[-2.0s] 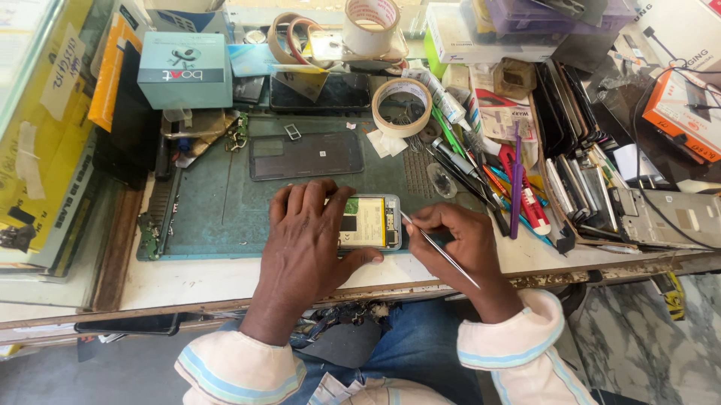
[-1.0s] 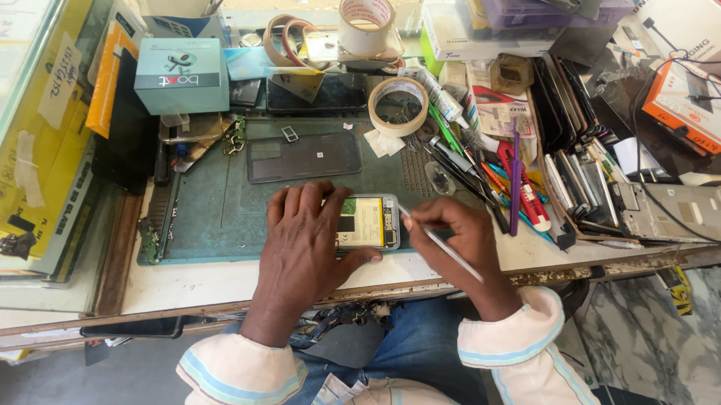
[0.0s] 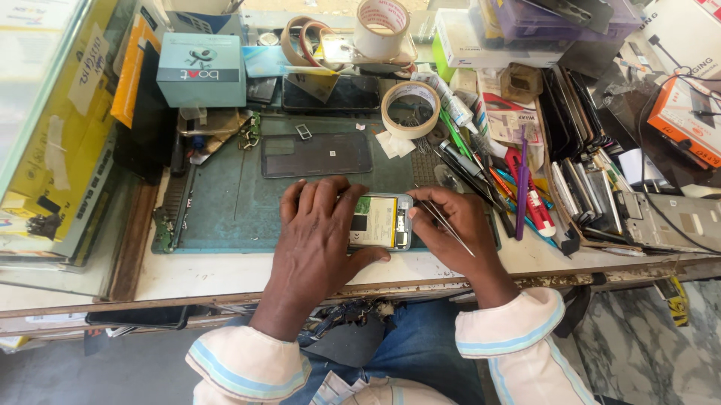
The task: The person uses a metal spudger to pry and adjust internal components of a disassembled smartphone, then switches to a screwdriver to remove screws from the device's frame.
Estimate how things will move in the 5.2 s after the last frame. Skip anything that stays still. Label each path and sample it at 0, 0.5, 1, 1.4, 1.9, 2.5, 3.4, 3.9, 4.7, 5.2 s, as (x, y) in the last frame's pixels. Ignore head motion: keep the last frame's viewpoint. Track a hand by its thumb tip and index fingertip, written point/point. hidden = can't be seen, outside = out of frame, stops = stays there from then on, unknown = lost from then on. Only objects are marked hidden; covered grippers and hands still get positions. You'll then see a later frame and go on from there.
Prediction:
thin metal tweezers (spudger): (446, 225) (447, 229) (457, 222) (443, 215) (452, 218) (451, 222) (449, 222) (442, 224) (473, 223) (464, 238)
right hand: (412, 210)/(407, 197) (410, 209)/(403, 200) (412, 201)/(404, 198) (410, 195)/(412, 199) (414, 194)/(418, 206) (415, 208)/(414, 208) (412, 226)/(410, 211) (412, 225)/(409, 209) (452, 199)/(445, 173) (432, 229)/(438, 214)

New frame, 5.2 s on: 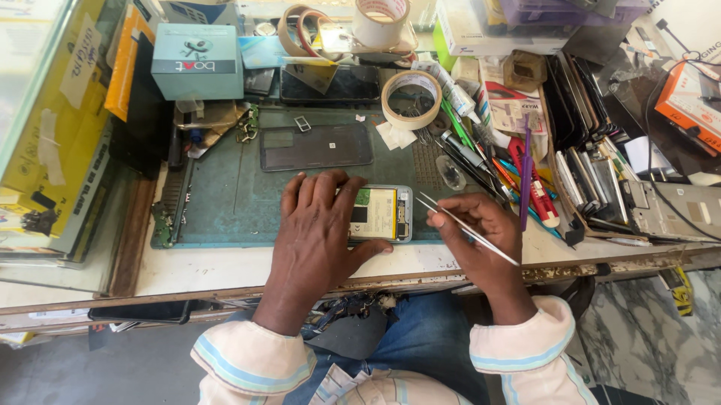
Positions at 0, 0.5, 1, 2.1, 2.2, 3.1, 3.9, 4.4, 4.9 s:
opened light-blue smartphone: (357, 211) (356, 210) (357, 211) (354, 218) (354, 219) (346, 228) (335, 230) (332, 236) (353, 231)
thin metal tweezers (spudger): (469, 230) (460, 235) (460, 237) (459, 233) (458, 233) (422, 230) (420, 221) (437, 202) (469, 155)
left hand: (389, 250)/(358, 179) (389, 251)/(358, 179) (389, 250)/(360, 179) (387, 252)/(365, 189) (386, 253)/(364, 190) (378, 270)/(325, 164) (343, 253)/(269, 177) (334, 254)/(271, 188) (360, 246)/(300, 192)
right hand: (436, 221)/(441, 205) (430, 227)/(430, 213) (431, 227)/(438, 211) (427, 225)/(430, 214) (425, 226)/(427, 214) (378, 227)/(383, 220) (372, 226)/(375, 219) (377, 206)/(383, 194) (461, 184)/(476, 169)

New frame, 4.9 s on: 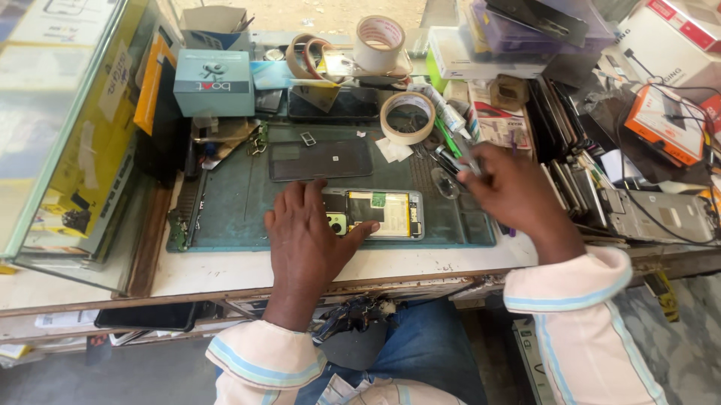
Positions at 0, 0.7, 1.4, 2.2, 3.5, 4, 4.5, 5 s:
opened light-blue smartphone: (367, 214) (377, 215) (379, 215) (399, 231) (399, 231) (399, 231) (399, 231) (379, 199)
thin metal tweezers (spudger): (465, 154) (432, 165) (437, 179) stops
gray precision screwdriver: (451, 160) (451, 160) (451, 160) (463, 164) (465, 184) (452, 168) (440, 151) (427, 134)
dark phone back cover: (320, 160) (320, 160) (320, 160) (320, 160) (348, 157) (350, 145) (351, 141) (315, 139)
left hand: (373, 229)/(321, 180) (378, 229)/(334, 183) (366, 219)/(342, 191) (321, 216)/(321, 182) (357, 188)/(332, 166) (378, 183)/(347, 164) (362, 183)/(343, 163) (348, 239)/(350, 172)
right hand: (459, 176)/(471, 163) (431, 182)/(435, 162) (498, 170)/(494, 159) (475, 180)/(471, 166) (448, 203)/(453, 189) unknown

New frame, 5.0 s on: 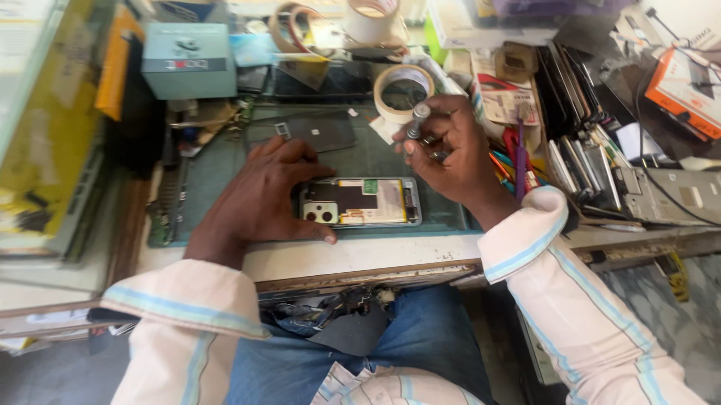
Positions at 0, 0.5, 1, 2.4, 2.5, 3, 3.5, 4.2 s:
opened light-blue smartphone: (359, 201) (346, 180) (350, 174) (348, 184) (347, 185) (346, 191) (347, 196) (350, 202)
gray precision screwdriver: (417, 124) (420, 140) (412, 155) (402, 167) (401, 173) (402, 177) (402, 184) (405, 183)
left hand: (327, 246)/(328, 171) (321, 215)/(315, 159) (326, 208)/(319, 152) (326, 214)/(321, 164) (325, 216)/(319, 166) (322, 222)/(316, 172) (322, 227)/(318, 176) (277, 158)/(273, 143)
right hand: (413, 141)/(429, 101) (413, 156)/(419, 110) (403, 175)/(401, 131) (405, 176)/(389, 154) (410, 174)/(389, 155) (412, 177)/(389, 157) (412, 179)/(389, 160) (397, 199)/(390, 158)

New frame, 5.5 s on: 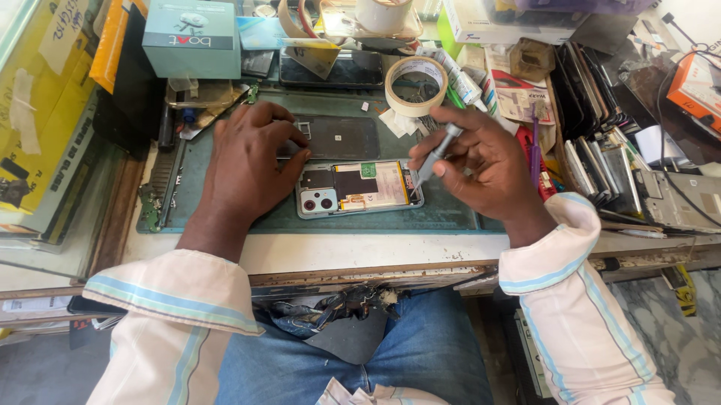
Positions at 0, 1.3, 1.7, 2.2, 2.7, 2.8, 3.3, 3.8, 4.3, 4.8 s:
gray precision screwdriver: (435, 156) (431, 173) (431, 170) (432, 165) (428, 177) (430, 177) (433, 171) (433, 168) (434, 167) (437, 161)
right hand: (435, 171)/(430, 116) (419, 188)/(419, 150) (416, 186)/(418, 144) (417, 183)/(418, 136) (424, 193)/(416, 152) (426, 191)/(415, 154) (442, 172)/(418, 141) (449, 167)/(420, 134) (431, 177)/(422, 131) (436, 178)/(432, 117)

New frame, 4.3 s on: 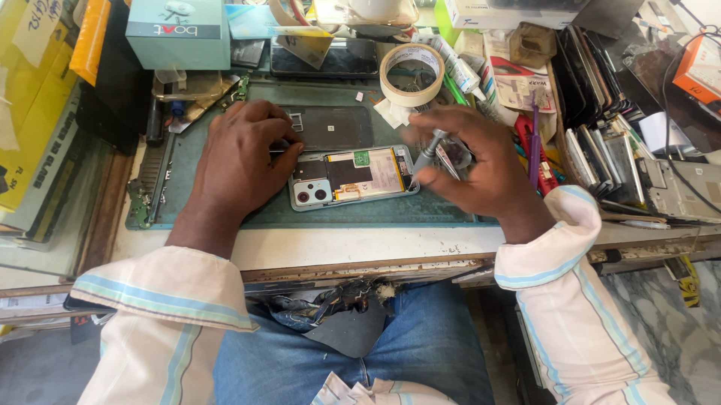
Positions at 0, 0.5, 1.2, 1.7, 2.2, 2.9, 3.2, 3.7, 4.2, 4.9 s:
gray precision screwdriver: (427, 155) (430, 149) (432, 152) (432, 152) (436, 153) (436, 158) (440, 153) (439, 151) (440, 148) (437, 125)
left hand: (296, 147)/(290, 141) (295, 145)/(290, 141) (298, 144)/(294, 139) (299, 149)/(295, 142) (299, 151)/(294, 143) (299, 152)/(294, 145) (300, 151)/(296, 145) (300, 152)/(296, 145) (302, 150)/(297, 144) (308, 131)/(303, 123)
right hand: (424, 166)/(414, 118) (429, 168)/(424, 102) (430, 170)/(416, 111) (431, 167)/(418, 111) (418, 172)/(429, 125) (442, 163)/(422, 131) (443, 157)/(425, 127) (449, 156)/(428, 120) (450, 153)/(430, 109) (428, 148)/(420, 105)

